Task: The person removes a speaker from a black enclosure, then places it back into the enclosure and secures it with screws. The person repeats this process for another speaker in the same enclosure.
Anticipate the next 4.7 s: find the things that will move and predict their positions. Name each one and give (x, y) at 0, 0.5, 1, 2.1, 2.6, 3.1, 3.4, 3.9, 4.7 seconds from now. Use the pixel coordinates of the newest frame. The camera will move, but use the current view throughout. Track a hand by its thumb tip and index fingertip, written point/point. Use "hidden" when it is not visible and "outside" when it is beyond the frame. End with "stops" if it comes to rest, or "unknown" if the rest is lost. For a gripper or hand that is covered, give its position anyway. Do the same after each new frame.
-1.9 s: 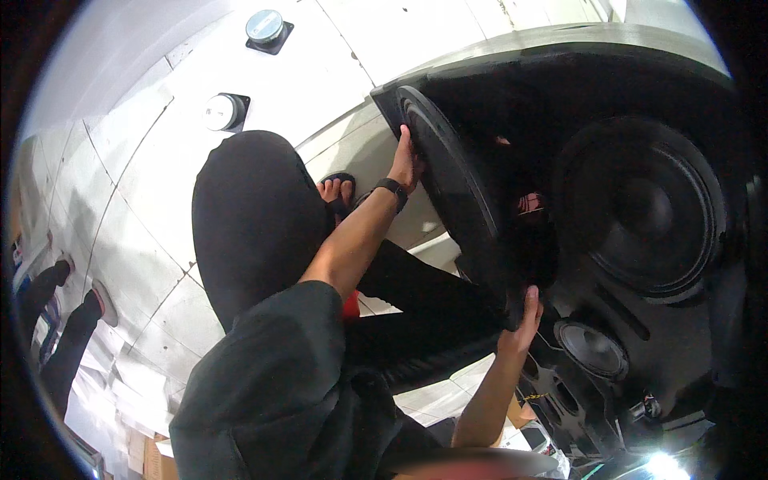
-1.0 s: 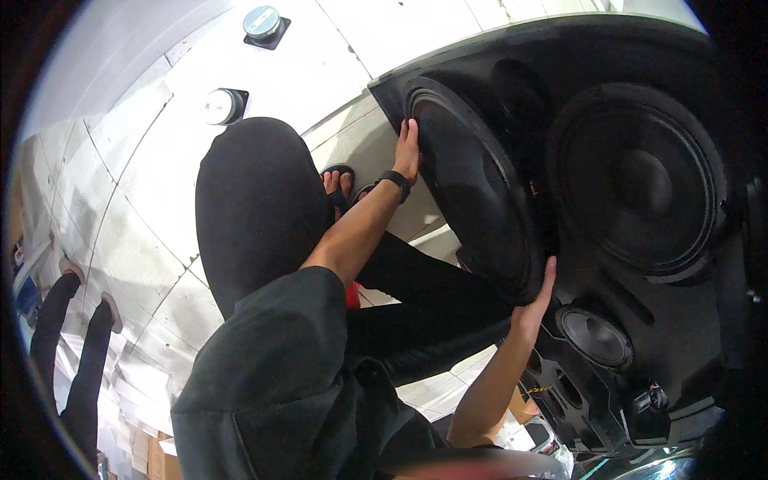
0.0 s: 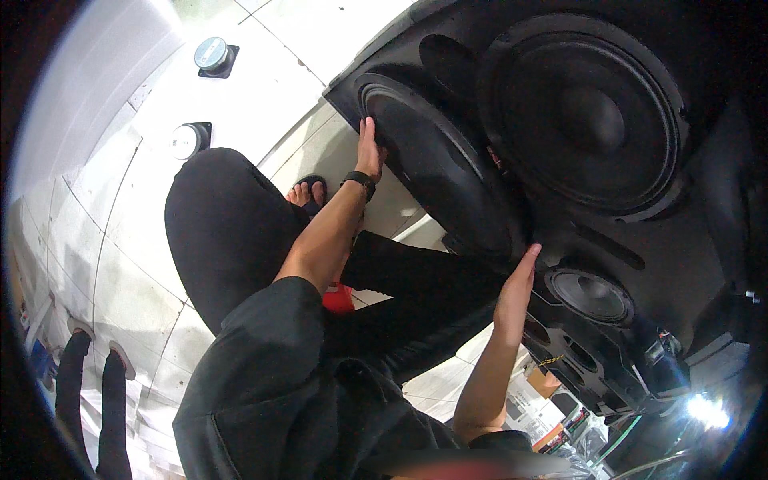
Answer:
large black woofer speaker: (440, 168) (440, 166) (443, 166) (438, 161) (439, 162) (435, 157) (420, 153) (414, 147) (419, 152)
left hand: (367, 119)/(370, 119) (367, 119)/(365, 119) (367, 120)/(363, 122) (362, 118)/(366, 121) (361, 116)/(364, 121) (359, 114)/(364, 121) (332, 128)/(331, 133) (321, 128)/(325, 132) (324, 76)/(338, 83)
right hand: (537, 246)/(530, 247) (506, 256)/(532, 254) (447, 256)/(467, 250) (477, 224)/(487, 237) (482, 230)/(480, 230) (444, 204)/(438, 205) (424, 211)/(424, 209) (411, 219)/(412, 218) (450, 219)/(462, 220)

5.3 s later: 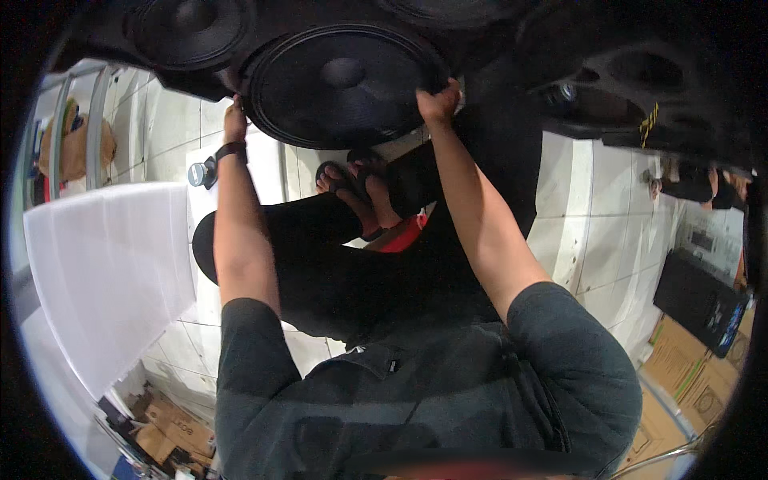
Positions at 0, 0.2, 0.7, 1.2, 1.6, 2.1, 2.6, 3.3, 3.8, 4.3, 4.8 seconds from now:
left hand: (237, 93)/(251, 99) (231, 103)/(230, 104) (231, 135)/(230, 138) (157, 113)/(147, 105) (201, 97)/(201, 92) (248, 92)/(258, 99) (249, 90)/(261, 97) (253, 91)/(264, 96) (256, 90)/(265, 95) (247, 93)/(259, 102) (247, 98)/(259, 102)
right hand: (419, 90)/(450, 80) (413, 90)/(448, 77) (414, 89)/(445, 80) (413, 70)/(433, 75) (419, 75)/(440, 75) (428, 82)/(449, 79) (429, 80)/(452, 78) (432, 77)/(455, 77) (435, 76)/(458, 74) (427, 82)/(457, 78) (421, 84)/(447, 84)

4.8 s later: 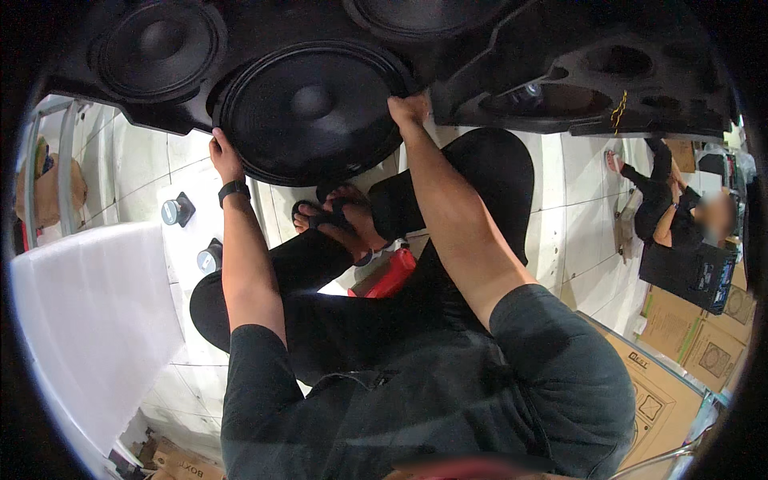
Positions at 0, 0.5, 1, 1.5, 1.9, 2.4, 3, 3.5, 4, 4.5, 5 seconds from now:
left hand: (214, 129)/(227, 132) (218, 123)/(223, 132) (211, 121)/(217, 124) (221, 131)/(205, 131) (238, 135)/(224, 131) (432, 129)/(415, 109) (594, 68)/(599, 30) (591, 34)/outside (589, 20)/outside (688, 202)/(696, 195) (669, 138)/(665, 103)
right hand: (390, 100)/(416, 97) (391, 98)/(419, 90) (393, 111)/(405, 95) (416, 146)/(425, 111) outside (596, 317)/(610, 304) (571, 323)/(574, 320) (599, 290)/(601, 284) (451, 311)/(449, 315) (527, 305)/(526, 301) (620, 305)/(618, 303)

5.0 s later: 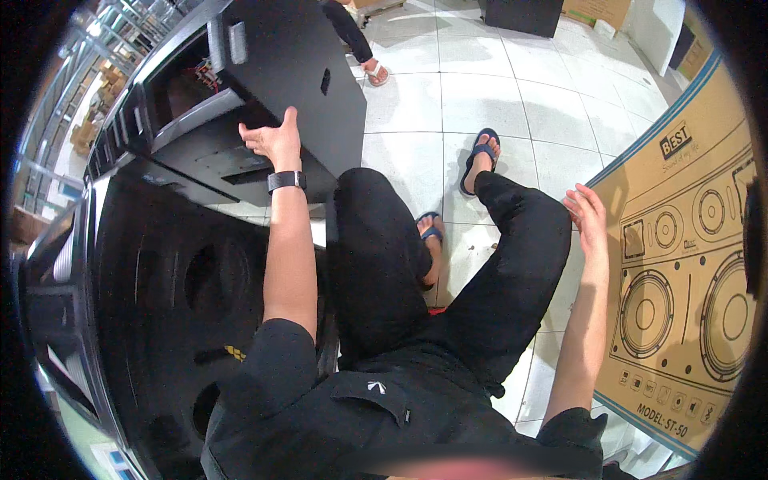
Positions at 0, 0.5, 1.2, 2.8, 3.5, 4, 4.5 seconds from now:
left hand: (292, 109)/(241, 130) (301, 129)/(249, 150) (365, 40)/(359, 40) outside outside outside (371, 74)/(353, 83)
right hand: (579, 193)/(576, 186) (526, 60)/(522, 56) (438, 11)/(433, 9) outside outside (390, 18)/(384, 21) (354, 56)/(344, 61)

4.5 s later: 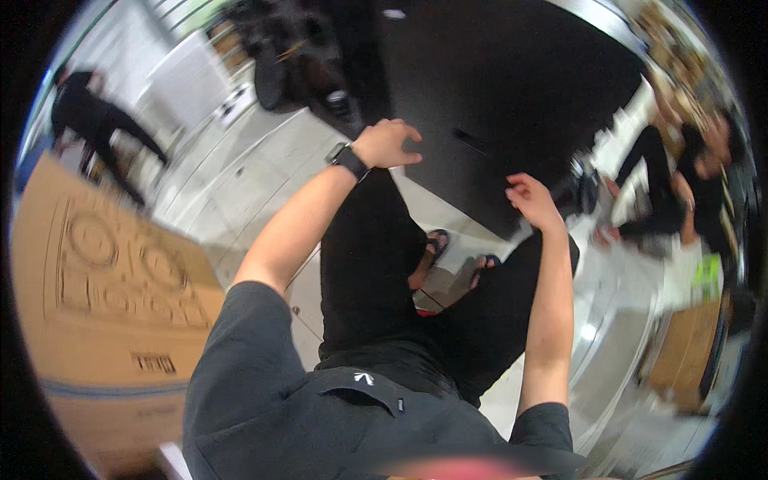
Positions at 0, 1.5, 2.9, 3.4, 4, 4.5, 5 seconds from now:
large black woofer speaker: (270, 82) (270, 82) (270, 82) (270, 82) (275, 84) (280, 87) (285, 92)
left hand: (416, 157)/(415, 139) (231, 232)/(234, 249) (210, 101)/(213, 103) (207, 77)/(210, 80) (225, 75)/(227, 78) (247, 70)/(248, 74) (257, 77)/(260, 82)
right hand: (508, 193)/(509, 181) (457, 127)/(462, 129) (284, 80)/(286, 75) (246, 76)/(258, 77) (276, 92)/(294, 95) (290, 92)/(308, 94) (295, 93)/(311, 98)

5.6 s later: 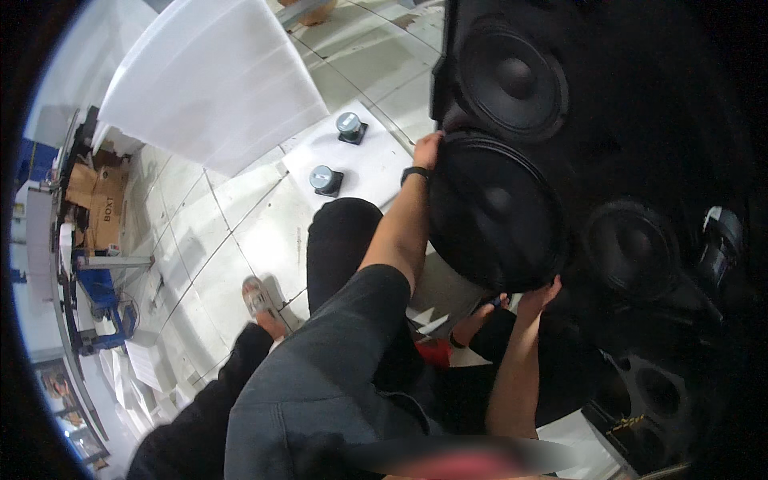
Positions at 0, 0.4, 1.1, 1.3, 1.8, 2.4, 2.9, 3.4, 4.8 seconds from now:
right hand: (557, 278)/(551, 261) (562, 270)/(555, 264) (561, 273)/(553, 267) (562, 274)/(553, 267) (563, 276)/(554, 269) (563, 277)/(554, 268) (562, 271)/(557, 267) (557, 269)/(553, 265) (552, 281)/(542, 280)

